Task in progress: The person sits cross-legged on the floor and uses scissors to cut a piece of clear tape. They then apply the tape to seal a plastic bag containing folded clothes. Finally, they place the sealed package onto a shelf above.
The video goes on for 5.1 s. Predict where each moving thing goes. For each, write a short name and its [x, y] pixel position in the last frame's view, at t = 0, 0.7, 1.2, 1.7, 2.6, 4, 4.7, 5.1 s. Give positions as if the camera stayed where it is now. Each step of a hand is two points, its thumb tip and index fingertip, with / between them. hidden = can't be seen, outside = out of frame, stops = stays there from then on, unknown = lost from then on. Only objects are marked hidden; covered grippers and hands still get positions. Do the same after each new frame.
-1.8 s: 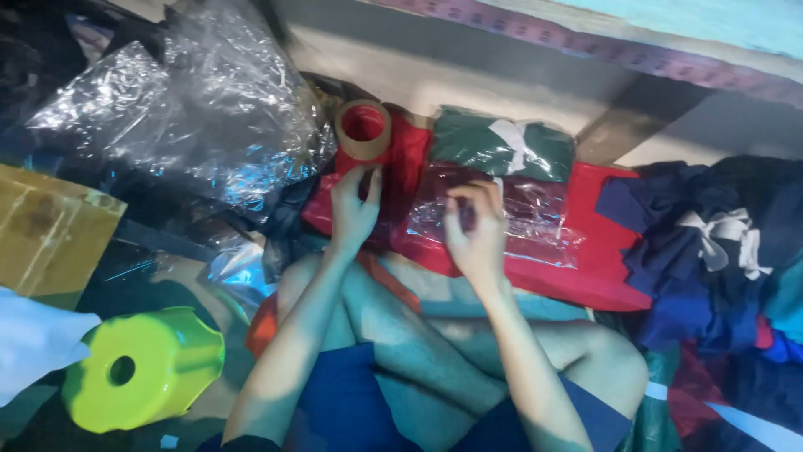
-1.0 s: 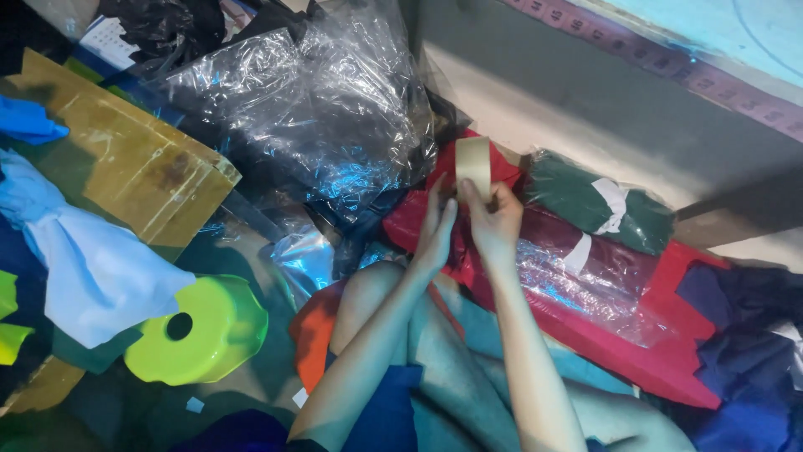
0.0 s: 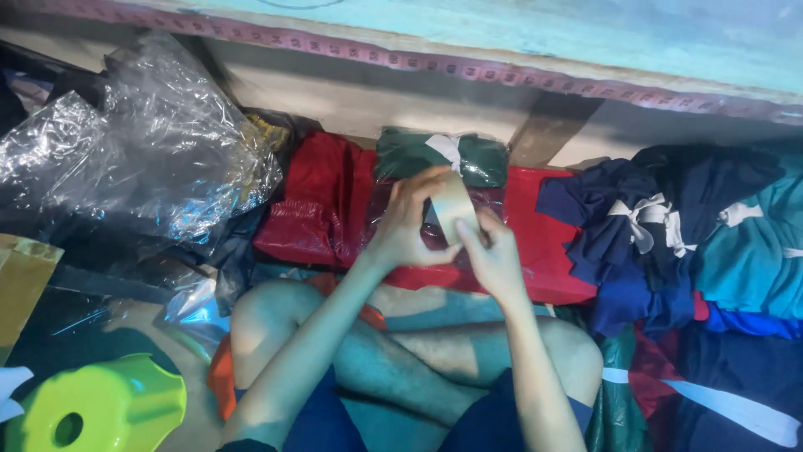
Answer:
roll of clear packing tape: [450, 208] [435, 280] [441, 291] [440, 293] [444, 291] [445, 305] [434, 303] [436, 300]
left hand: [459, 246]/[444, 184] [442, 315]/[425, 261] [445, 325]/[427, 262] [441, 324]/[430, 264] [448, 321]/[433, 258] [443, 333]/[434, 279] [433, 335]/[423, 272] [436, 324]/[428, 283]
right hand: [458, 225]/[457, 231] [443, 303]/[438, 304] [448, 319]/[446, 311] [436, 328]/[443, 325] [456, 307]/[450, 296] [456, 318]/[466, 303] [440, 332]/[439, 324] [443, 326]/[440, 309]

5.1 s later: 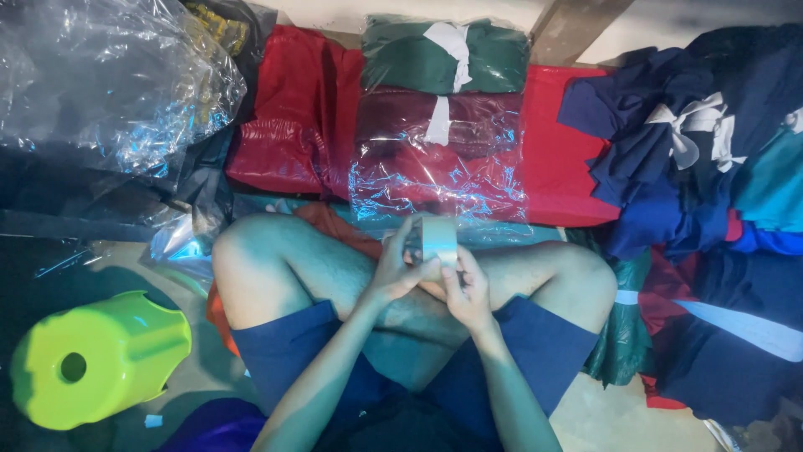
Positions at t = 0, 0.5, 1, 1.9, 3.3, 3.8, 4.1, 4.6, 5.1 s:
roll of clear packing tape: [437, 239] [436, 239] [437, 237] [438, 238] [459, 240] [444, 241] [446, 243] [441, 245] [432, 260]
left hand: [437, 265]/[428, 218] [439, 254]/[428, 215] [436, 253]/[417, 211] [442, 251]/[423, 207] [459, 287]/[449, 215] [453, 278]/[438, 214] [454, 277]/[446, 217] [450, 283]/[439, 208] [431, 304]/[411, 201]
right hand: [445, 265]/[441, 247] [447, 261]/[435, 262] [451, 264]/[434, 256] [449, 268]/[436, 247] [474, 266]/[470, 248] [453, 269]/[446, 263] [452, 267]/[447, 252] [447, 264]/[454, 248] [448, 288]/[453, 257]

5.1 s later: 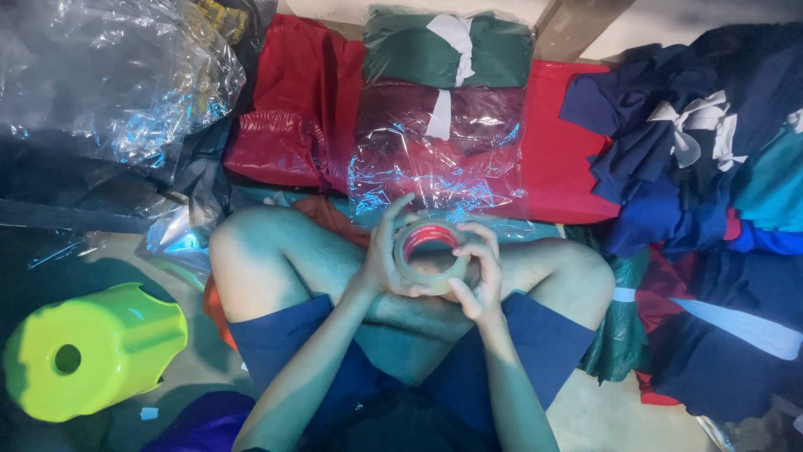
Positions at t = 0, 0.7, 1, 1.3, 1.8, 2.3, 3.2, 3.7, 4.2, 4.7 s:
roll of clear packing tape: [432, 255] [432, 235] [434, 236] [437, 238] [435, 237] [433, 236] [433, 237] [432, 231] [427, 227] [435, 226]
left hand: [430, 299]/[411, 196] [447, 278]/[418, 206] [445, 275]/[424, 204] [445, 277]/[431, 207] [443, 275]/[430, 207] [441, 276]/[429, 204] [442, 272]/[428, 204] [443, 270]/[423, 202] [445, 263]/[415, 192] [451, 263]/[416, 186]
right hand: [447, 283]/[453, 252] [461, 255]/[447, 258] [456, 258]/[445, 246] [462, 257]/[445, 241] [460, 257]/[442, 240] [447, 269]/[438, 241] [453, 263]/[440, 242] [457, 256]/[442, 230] [459, 250]/[474, 235] [470, 244]/[475, 240]

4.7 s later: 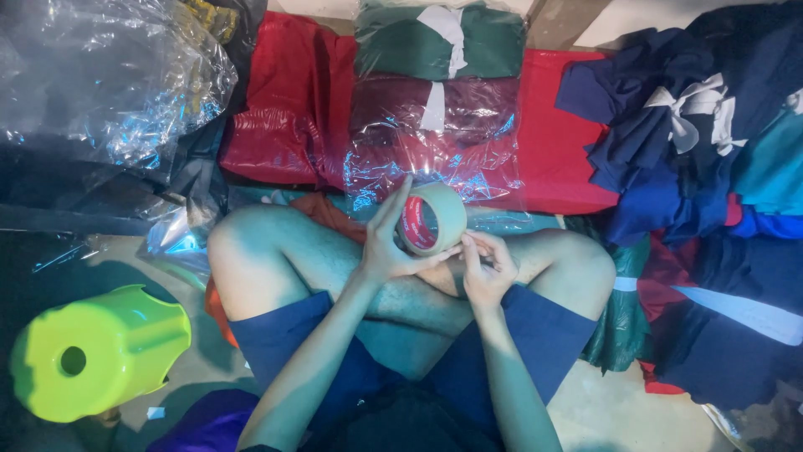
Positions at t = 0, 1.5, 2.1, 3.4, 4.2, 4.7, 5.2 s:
roll of clear packing tape: [432, 220] [436, 220] [429, 236] [456, 247] [452, 254] stops
left hand: [449, 256]/[411, 179] [454, 260]/[418, 179] [455, 260]/[434, 206] [466, 291]/[436, 191] [475, 281]/[445, 196] [469, 266]/[437, 228] [474, 280]/[445, 229]
right hand: [468, 237]/[472, 233] [465, 232]/[468, 228] [449, 220]/[449, 219] [483, 181]/[479, 184] [490, 145]/[486, 146] [503, 143]/[497, 144] [498, 119]/[492, 122]

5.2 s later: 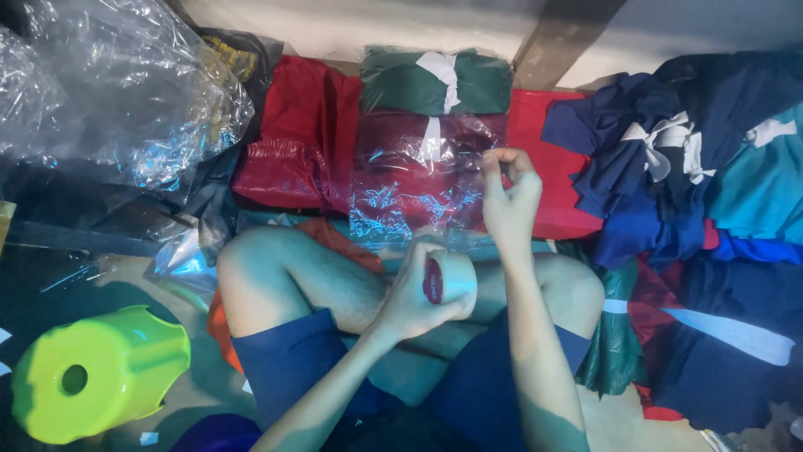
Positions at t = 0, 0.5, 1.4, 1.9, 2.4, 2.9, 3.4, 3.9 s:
roll of clear packing tape: [449, 279] [459, 276] [466, 256] [489, 256] [519, 235] [475, 217] [424, 222] [358, 246]
small black and red snip scissors: hidden hidden hidden hidden hidden [566, 159] [506, 173] [432, 209]
left hand: [471, 299]/[444, 253] [476, 292]/[461, 242] [481, 265]/[476, 213] [499, 262]/[500, 214] [529, 237]/[530, 191] [471, 209]/[486, 169] [424, 218]/[432, 166] [339, 255]/[361, 175]
right hand: [490, 156]/[485, 159] [506, 141]/[500, 141] [511, 90]/[504, 91] [526, 108]/[518, 111] [572, 172]/[581, 159] [567, 179]/[575, 167] [506, 194]/[499, 185] [442, 201]/[438, 239]

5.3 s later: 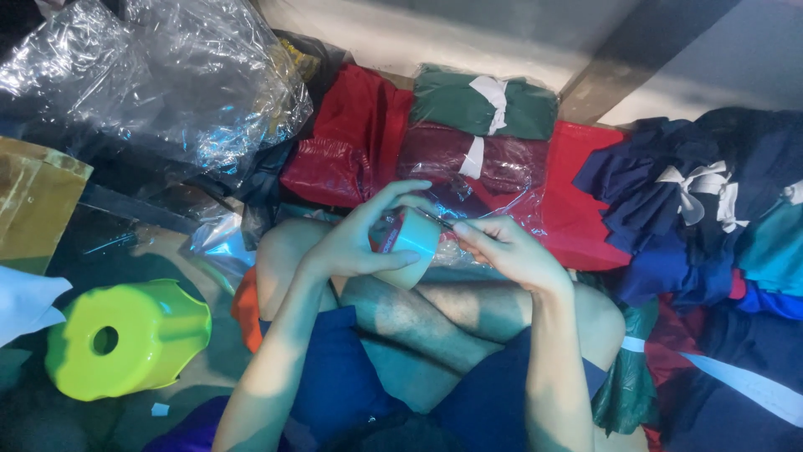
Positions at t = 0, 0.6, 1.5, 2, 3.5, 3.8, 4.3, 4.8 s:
roll of clear packing tape: [406, 246] [413, 246] [411, 245] [412, 245] [554, 273] [545, 270] [535, 271] [525, 278]
small black and red snip scissors: [449, 223] [455, 226] [454, 222] [458, 225] [584, 186] stops
cut strip of clear tape: hidden hidden hidden [453, 201] [593, 221] [600, 221] [595, 219] [585, 205]
left hand: [418, 260]/[428, 185] [425, 264]/[437, 187] [425, 266]/[437, 190] [426, 272]/[440, 186] [552, 274]/[596, 210] [543, 268]/[582, 207] [538, 268]/[575, 209] [528, 284]/[556, 237]
right hand: [457, 223]/[476, 253] [457, 222]/[482, 252] [459, 221]/[463, 246] [460, 224]/[467, 247] [580, 231]/[585, 218] [593, 233]/[601, 214] [591, 217]/[592, 221] [606, 198]/[601, 202]

